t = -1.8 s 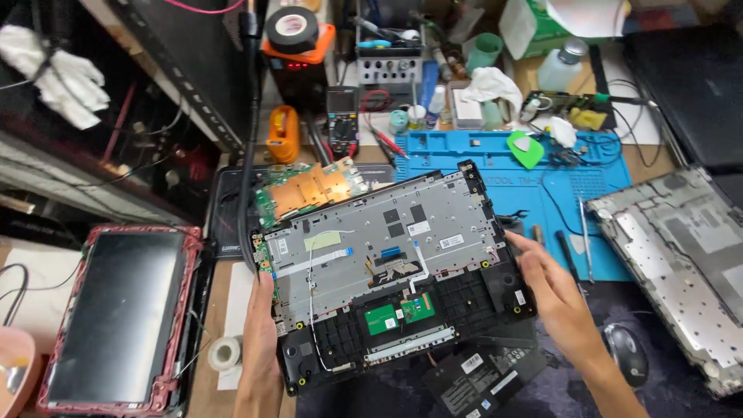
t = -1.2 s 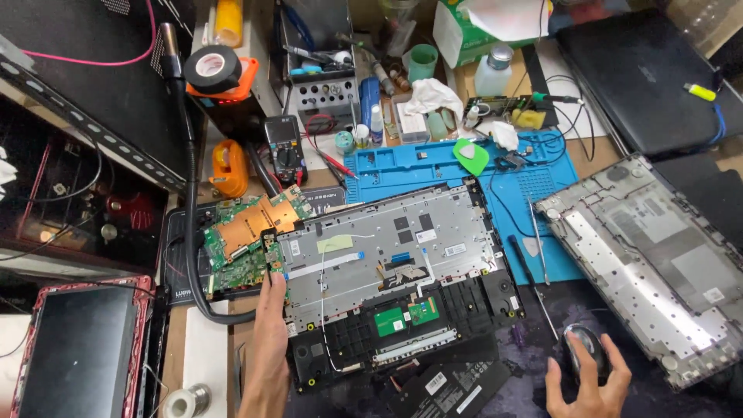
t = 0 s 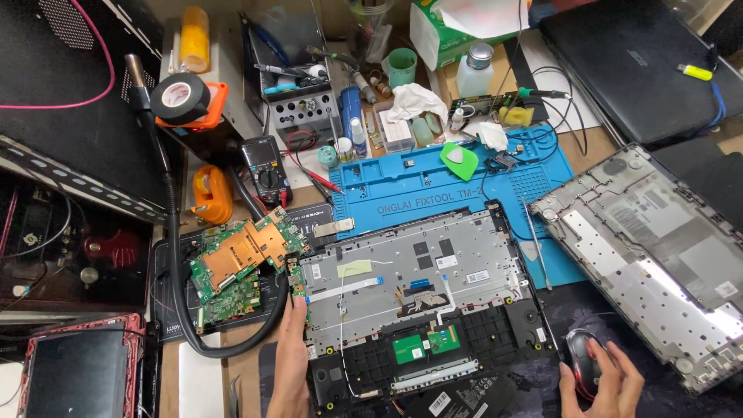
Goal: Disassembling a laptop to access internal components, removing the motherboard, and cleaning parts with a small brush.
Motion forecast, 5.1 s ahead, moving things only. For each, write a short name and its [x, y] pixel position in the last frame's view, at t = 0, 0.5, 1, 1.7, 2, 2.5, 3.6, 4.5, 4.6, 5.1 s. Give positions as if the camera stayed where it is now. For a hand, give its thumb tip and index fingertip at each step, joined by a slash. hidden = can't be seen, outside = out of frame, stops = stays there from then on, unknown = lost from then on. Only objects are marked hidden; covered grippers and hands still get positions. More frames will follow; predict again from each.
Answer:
laptop keyboard chassis: [418, 305] [421, 304] [417, 302] [421, 303] [424, 306] [423, 306] [416, 310] [405, 306] [405, 310] [427, 322]
left hand: [299, 295]/[289, 297] [301, 294]/[291, 295] [300, 293]/[290, 295] [301, 294]/[294, 295] [303, 295]/[295, 294] [303, 296]/[295, 294] [288, 305]/[287, 299] [268, 313]/[264, 301] [268, 318]/[262, 303] [302, 315]/[298, 295]
right hand: [563, 368]/[591, 344] [565, 371]/[591, 348] [564, 371]/[590, 350] [562, 370]/[592, 346] [563, 370]/[590, 348] [562, 371]/[588, 347] [558, 369]/[583, 347] [565, 290]/[564, 270] [567, 286]/[585, 266] [442, 311]/[466, 316]

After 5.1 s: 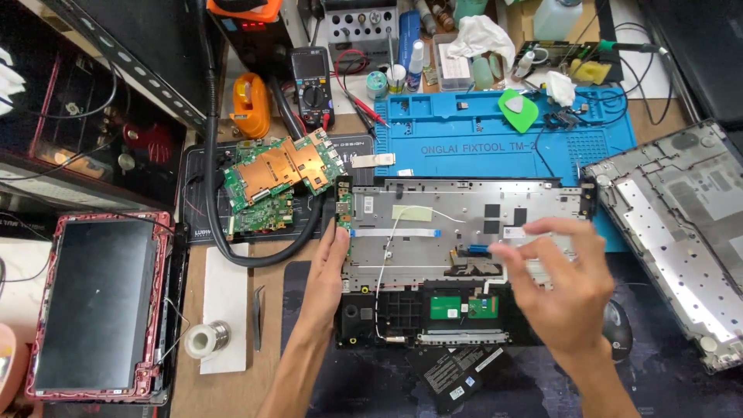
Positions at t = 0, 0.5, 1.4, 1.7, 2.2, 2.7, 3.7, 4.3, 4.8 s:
laptop keyboard chassis: [464, 262] [289, 174] [425, 283] stops
motherboard with copper heat plate: [282, 167] [282, 167] [282, 167] [282, 167] [282, 167] [292, 164] [284, 155] [437, 225] [455, 265]
left hand: [342, 234]/[333, 219] [172, 233]/[162, 228] [334, 249]/[330, 248] [339, 253]/[320, 235] [334, 243]/[317, 254] [289, 200]/[271, 144] [278, 184]/[255, 121] [427, 263]/[397, 194] [430, 245]/[416, 244]
right hand: [494, 248]/[516, 257] [531, 237]/[522, 225] [532, 289]/[530, 274] [528, 279]/[529, 262] [524, 269]/[523, 258] [463, 237]/[464, 213] [477, 245]/[470, 233] [482, 230]/[476, 214] [560, 218]/[545, 217]

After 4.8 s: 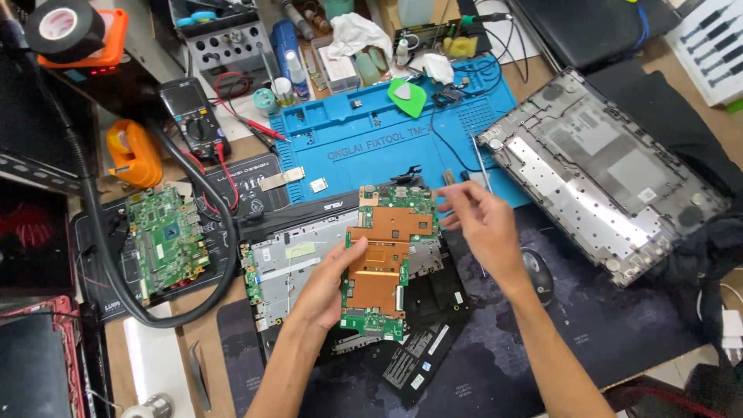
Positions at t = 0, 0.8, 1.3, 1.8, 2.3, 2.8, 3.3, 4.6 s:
motherboard with copper heat plate: [385, 258] [332, 225] [310, 236] [385, 254] [381, 241] [374, 242] [370, 242] [327, 246]
black-handled screwdriver: [468, 186] [506, 195] [443, 220] [535, 272] [517, 274] [518, 273] [521, 272] [434, 247]
black computer mouse: [536, 276] [536, 276] [536, 276] [531, 275] [535, 277] [537, 279] [540, 279] [473, 291]
left hand: [354, 246]/[347, 247] [288, 200]/[349, 196] [296, 223]/[338, 221] [382, 243]/[403, 233] [378, 230]/[396, 219] [371, 230]/[386, 214] [361, 223]/[383, 213] [285, 225]/[343, 214]
right hand: [451, 191]/[442, 192] [494, 197]/[497, 186] [447, 240]/[442, 207] [536, 283]/[544, 277] [519, 284]/[522, 267] [524, 285]/[523, 268] [529, 284]/[528, 268] [449, 264]/[440, 256]

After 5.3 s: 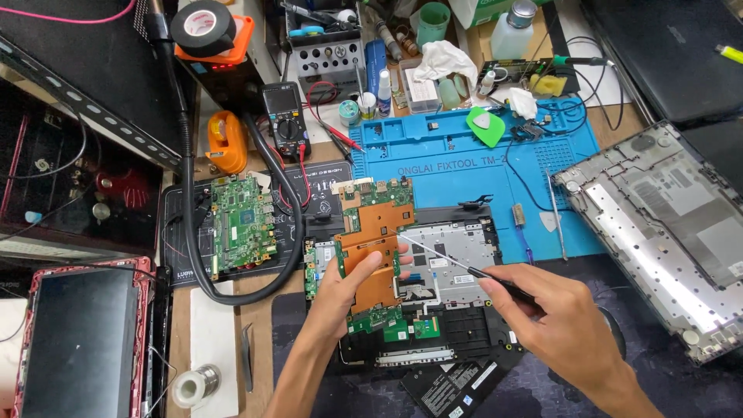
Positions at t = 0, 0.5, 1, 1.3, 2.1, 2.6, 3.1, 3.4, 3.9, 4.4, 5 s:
motherboard with copper heat plate: [374, 251] [372, 254] [385, 237] [382, 235] [382, 243] [381, 242] [371, 239] [373, 253] [374, 257] [378, 264] [376, 278]
black-handled screwdriver: [474, 272] [463, 280] [466, 283] [458, 273] [454, 283] [449, 277] [456, 270] [459, 259] [456, 255] [458, 256] [471, 259]
left hand: [377, 255]/[375, 240] [377, 264]/[387, 243] [388, 269]/[394, 238] [385, 263]/[389, 227] [383, 274]/[382, 229] [382, 275]/[374, 234] [377, 259]/[390, 262] [376, 262]/[388, 245] [378, 262]/[386, 242] [383, 265]/[387, 249] [375, 261]/[383, 254]
right hand: [487, 291]/[483, 278] [476, 299]/[472, 285] [483, 284]/[457, 309] [480, 298]/[462, 272] [468, 292]/[436, 285] [502, 307]/[448, 267] [463, 288]/[465, 277] [498, 262]/[458, 246] [458, 268]/[480, 244] [490, 249]/[483, 252] [491, 270]/[491, 262]

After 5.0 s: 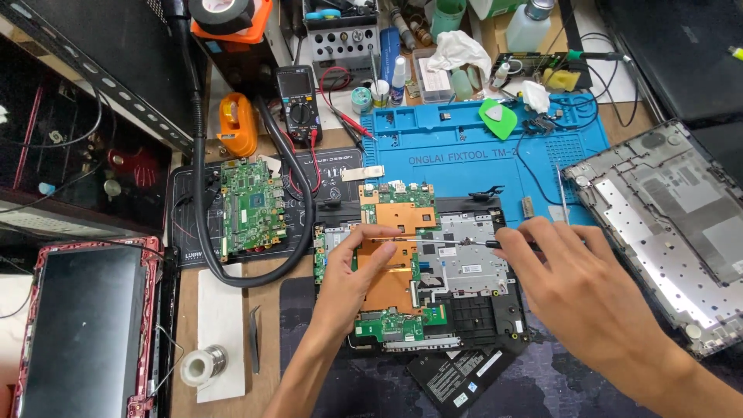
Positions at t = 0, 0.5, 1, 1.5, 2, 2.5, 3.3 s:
motherboard with copper heat plate: [391, 261] [420, 283] [403, 285] [383, 280] [372, 272] [362, 237] [371, 240]
black-handled screwdriver: [488, 244] [432, 270] [412, 260] [450, 140] [467, 111] [434, 260] [445, 276]
left hand: [391, 244]/[399, 238] [420, 266]/[422, 271] [400, 261]/[415, 261] [376, 255]/[386, 234] [358, 249]/[345, 220] [347, 218]/[380, 204] [360, 226]/[400, 221]
right hand: [508, 255]/[508, 247] [434, 285]/[434, 264] [423, 262]/[420, 259] [453, 151]/[466, 156] [452, 118]/[468, 137] [452, 278]/[438, 257] [464, 297]/[450, 271]

